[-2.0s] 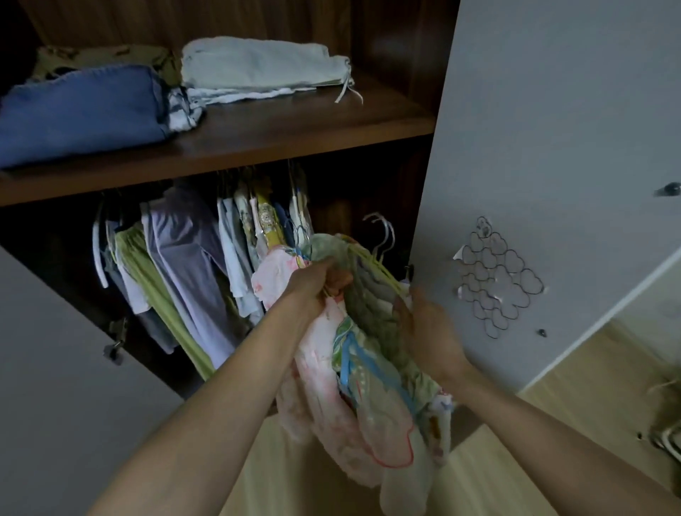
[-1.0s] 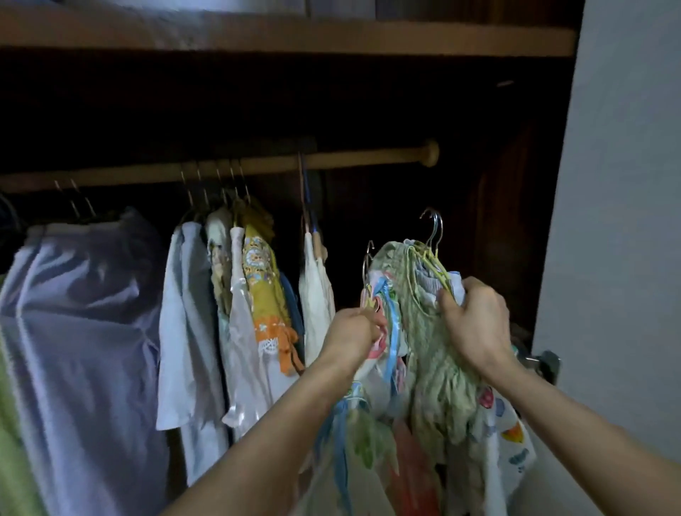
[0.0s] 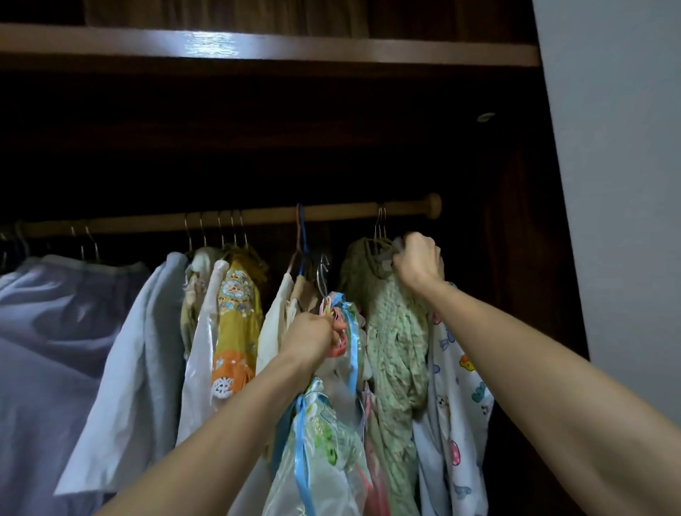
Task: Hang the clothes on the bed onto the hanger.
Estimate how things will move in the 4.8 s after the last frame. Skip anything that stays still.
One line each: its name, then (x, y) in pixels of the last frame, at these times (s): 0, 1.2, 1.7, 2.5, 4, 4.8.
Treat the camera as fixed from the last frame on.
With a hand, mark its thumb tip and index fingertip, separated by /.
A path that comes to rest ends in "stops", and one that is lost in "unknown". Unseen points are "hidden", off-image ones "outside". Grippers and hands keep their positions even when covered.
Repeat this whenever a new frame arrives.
green top and printed white clothes on hangers: (415, 351) (445, 330) stops
pink dress and blue-ribbon dress on hangers: (325, 431) (368, 515) outside (391, 384) (421, 370) (303, 357)
bunch of white and yellow-orange clothes on hangers: (218, 346) (218, 346) (218, 346) (225, 331) (252, 329) (231, 374)
left hand: (327, 324)/(344, 331) (372, 339)/(370, 345) (397, 343)/(400, 353) (313, 292)/(313, 265) (327, 292)/(316, 289) (218, 290)/(178, 283)
right hand: (403, 257)/(402, 258) (365, 375)/(407, 417) (421, 368)/(430, 400) (427, 260)/(430, 270) (433, 262)/(429, 249) (238, 303)/(247, 313)

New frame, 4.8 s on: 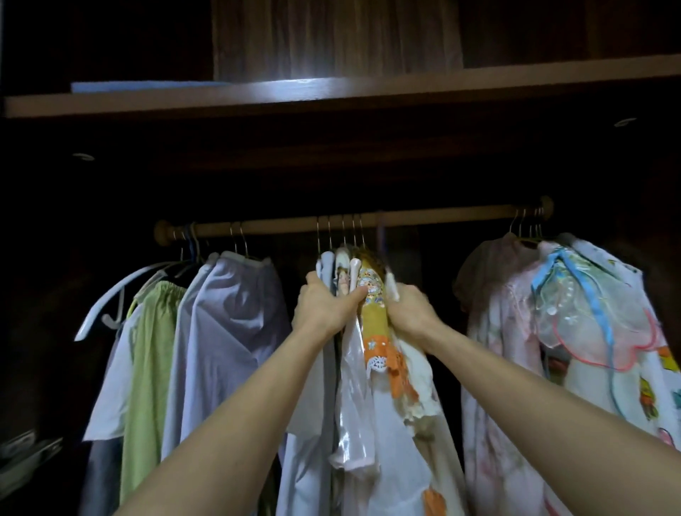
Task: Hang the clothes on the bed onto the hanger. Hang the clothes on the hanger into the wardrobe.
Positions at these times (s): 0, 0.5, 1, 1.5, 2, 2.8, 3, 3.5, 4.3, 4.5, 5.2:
bunch of white and yellow-orange clothes on hangers: (367, 356) (246, 375) (230, 380) (203, 292) (200, 119) hidden hidden hidden hidden hidden hidden
lavender and green trousers on hangers: (197, 362) (154, 341) (144, 342) (147, 282) (35, 82) hidden hidden hidden hidden hidden hidden
left hand: (365, 284)/(322, 277) (226, 287)/(219, 294) (212, 288)/(201, 310) (149, 317)/(152, 326) unknown
right hand: (375, 296)/(378, 305) (246, 310)/(244, 318) (232, 311)/(236, 284) (219, 337)/(210, 332) unknown

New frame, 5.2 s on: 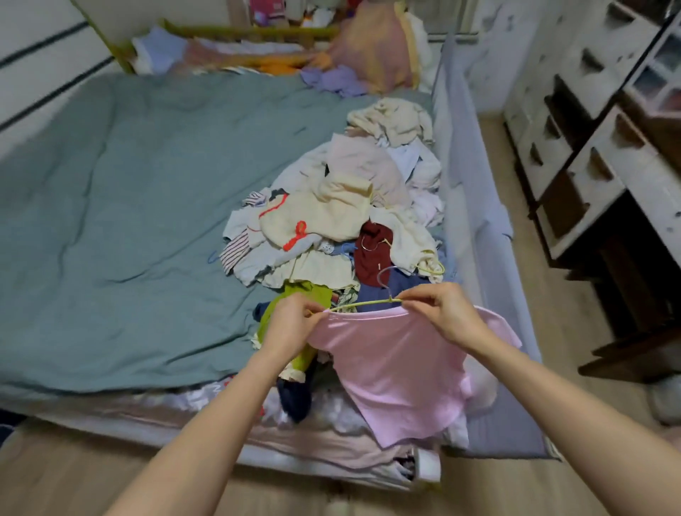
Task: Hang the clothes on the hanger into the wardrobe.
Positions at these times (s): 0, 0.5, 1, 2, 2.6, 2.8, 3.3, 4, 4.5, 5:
pink T-shirt on yellow hanger: (399, 367) (380, 345) (297, 343) (225, 308) (280, 272) (277, 266) (278, 260) (219, 238) (159, 258) (175, 272)
cream garment on yellow hanger: (410, 243) (410, 243) (410, 243) (410, 243) (403, 229) (402, 231) (370, 198) (221, 213) (155, 220) (180, 237)
left hand: (328, 309)/(327, 309) (335, 284)/(337, 288) (270, 269)/(275, 281) (243, 232)/(243, 233) (320, 217)/(321, 225) (323, 217)/(320, 225) (293, 182)/(296, 180) (185, 166)/(182, 146) (136, 179)/(131, 174) (159, 192)/(160, 190)
right hand: (402, 302)/(396, 299) (402, 283)/(393, 277) (314, 243)/(308, 237) (348, 264)/(339, 269) (388, 245)/(385, 241) (383, 243)/(386, 241) (342, 168)/(344, 175) (177, 150)/(185, 164) (143, 212)/(147, 209) (199, 225)/(197, 230)

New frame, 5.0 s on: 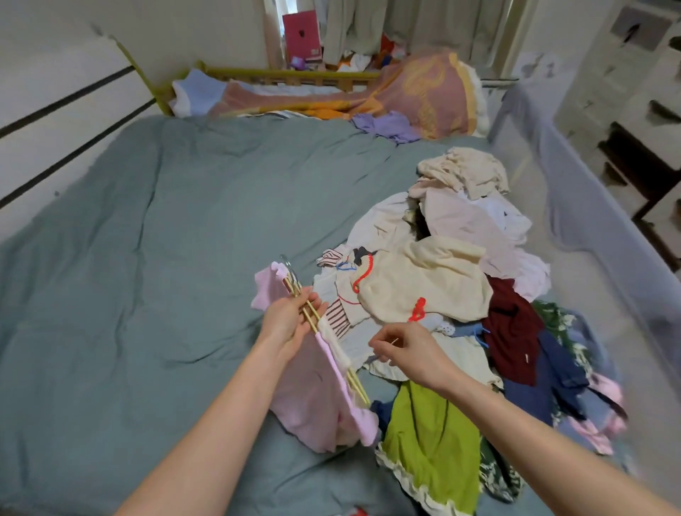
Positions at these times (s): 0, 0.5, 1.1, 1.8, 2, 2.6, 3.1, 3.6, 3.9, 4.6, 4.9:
pink T-shirt on yellow hanger: (314, 388) (312, 353) (308, 342) (324, 325) (325, 344) (352, 338) (367, 312) (376, 302) (383, 306) (406, 298) (422, 302)
cream garment on yellow hanger: (336, 351) (344, 349) (332, 325) (348, 297) (348, 312) hidden hidden hidden hidden hidden hidden
cream top with red trim on blue hanger: (426, 282) (426, 282) (428, 278) (379, 311) (379, 330) (398, 336) (412, 301) (414, 297) (420, 301) (449, 307) (464, 303)
beige-pink trousers on yellow hanger: (466, 223) (466, 223) (466, 223) (466, 223) (466, 223) (466, 223) (466, 223) (461, 228) (461, 229) (533, 250) (613, 287)
left hand: (311, 293)/(315, 292) (316, 281)/(312, 275) (315, 281)/(313, 277) (327, 244)/(329, 238) (329, 250)/(329, 246) (376, 240)/(375, 234) (385, 232)/(389, 231) (405, 232)/(408, 235) (415, 237)/(416, 242) (453, 231)/(455, 233) (473, 215)/(475, 216)
right hand: (375, 343)/(372, 350) (373, 277)/(376, 276) (375, 273)/(381, 273) (361, 284)/(354, 274) (354, 282)/(354, 268) (389, 297)/(400, 289) (450, 280)/(450, 282) (474, 268)/(469, 262) (468, 269)/(461, 259) (545, 222)/(537, 218) (654, 181)/(644, 178)

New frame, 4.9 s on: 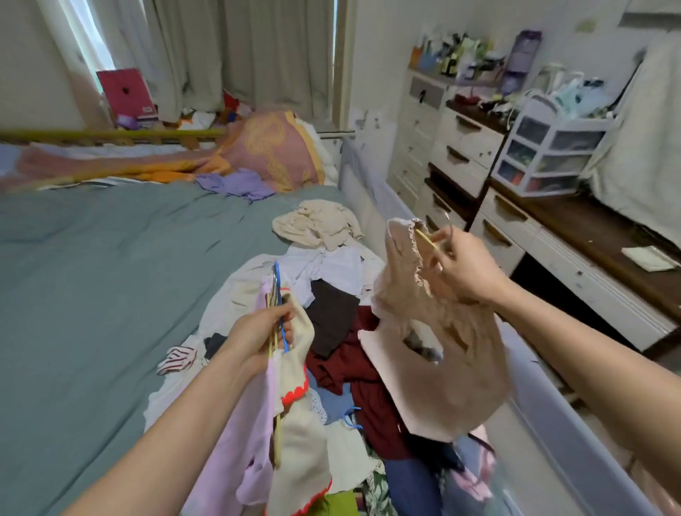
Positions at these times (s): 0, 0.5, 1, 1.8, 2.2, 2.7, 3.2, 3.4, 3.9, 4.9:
pink T-shirt on yellow hanger: (243, 447) (220, 464) outside outside outside outside outside (63, 484) (152, 416) (191, 413)
cream top with red trim on blue hanger: (298, 426) (273, 443) (215, 493) outside outside outside (137, 499) (172, 473) (234, 420) (256, 428)
beige-pink trousers on yellow hanger: (442, 346) (352, 365) (296, 412) (48, 502) (145, 489) (176, 466) (205, 440) (219, 426) (257, 408) (278, 416)
black garment on hanger: (332, 314) (332, 314) (332, 314) (332, 314) (332, 314) (332, 314) (332, 314) (332, 314) (317, 311) (352, 330)
cat-print shirt with striped sleeves: (189, 367) (189, 367) (189, 367) (189, 367) (189, 367) (189, 367) (202, 377) (213, 369) (193, 369) (193, 369)
left hand: (293, 308)/(292, 311) (237, 289)/(253, 286) (156, 344)/(158, 341) outside (29, 459)/(20, 459) (99, 419)/(102, 420) (136, 394)/(136, 395) (171, 372)/(170, 373) (232, 338)/(228, 337) (258, 326)/(253, 323)
right hand: (437, 251)/(430, 247) (278, 278)/(274, 275) (157, 339)/(146, 336) outside (167, 384)/(170, 388) (193, 404)/(197, 406) (252, 388)/(253, 381) (282, 354)/(283, 352) (305, 344)/(317, 329) (367, 338)/(376, 346)

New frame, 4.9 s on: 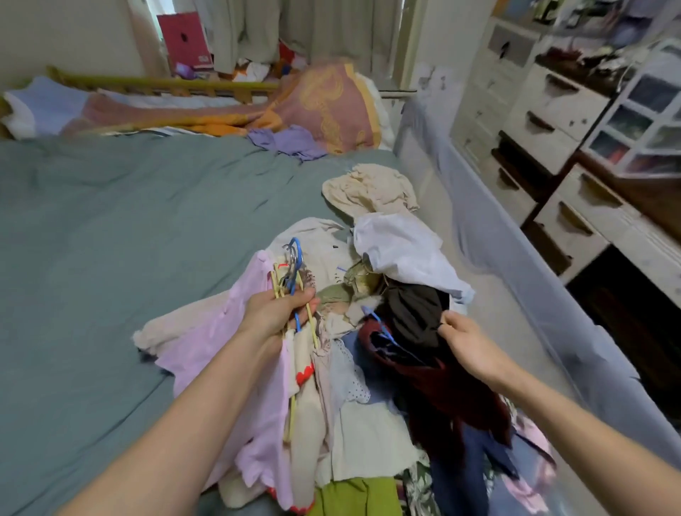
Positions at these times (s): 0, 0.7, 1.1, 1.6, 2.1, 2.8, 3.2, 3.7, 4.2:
pink T-shirt on yellow hanger: (239, 383) (250, 437) (248, 431) (233, 479) (285, 492) (319, 454) (319, 433) (317, 381) (322, 349)
cream top with red trim on blue hanger: (306, 410) outside outside outside outside (373, 464) (351, 438) (360, 397) (363, 392)
beige-pink trousers on yellow hanger: (325, 394) (339, 469) (339, 470) (325, 479) (412, 500) (416, 442) (385, 382) (369, 342) (384, 372)
maroon top on blue hanger: (442, 388) (442, 388) (394, 447) outside (560, 493) outside (524, 409) (502, 403) (470, 372)
black garment on hanger: (415, 314) (424, 399) stops
left hand: (314, 297)/(309, 293) (337, 394)/(334, 388) (338, 395)/(335, 385) (328, 383)/(326, 369) (402, 325)/(407, 323) (422, 311)/(421, 306) (344, 316)/(345, 316) (309, 271)/(300, 273) (349, 290)/(343, 289)
right hand: (436, 326)/(446, 337) (418, 512)/(404, 509) outside/(403, 481) (440, 417)/(426, 428) outside/(670, 285) outside (489, 302)/(476, 290) (455, 297)/(441, 288) (415, 325)/(422, 316)

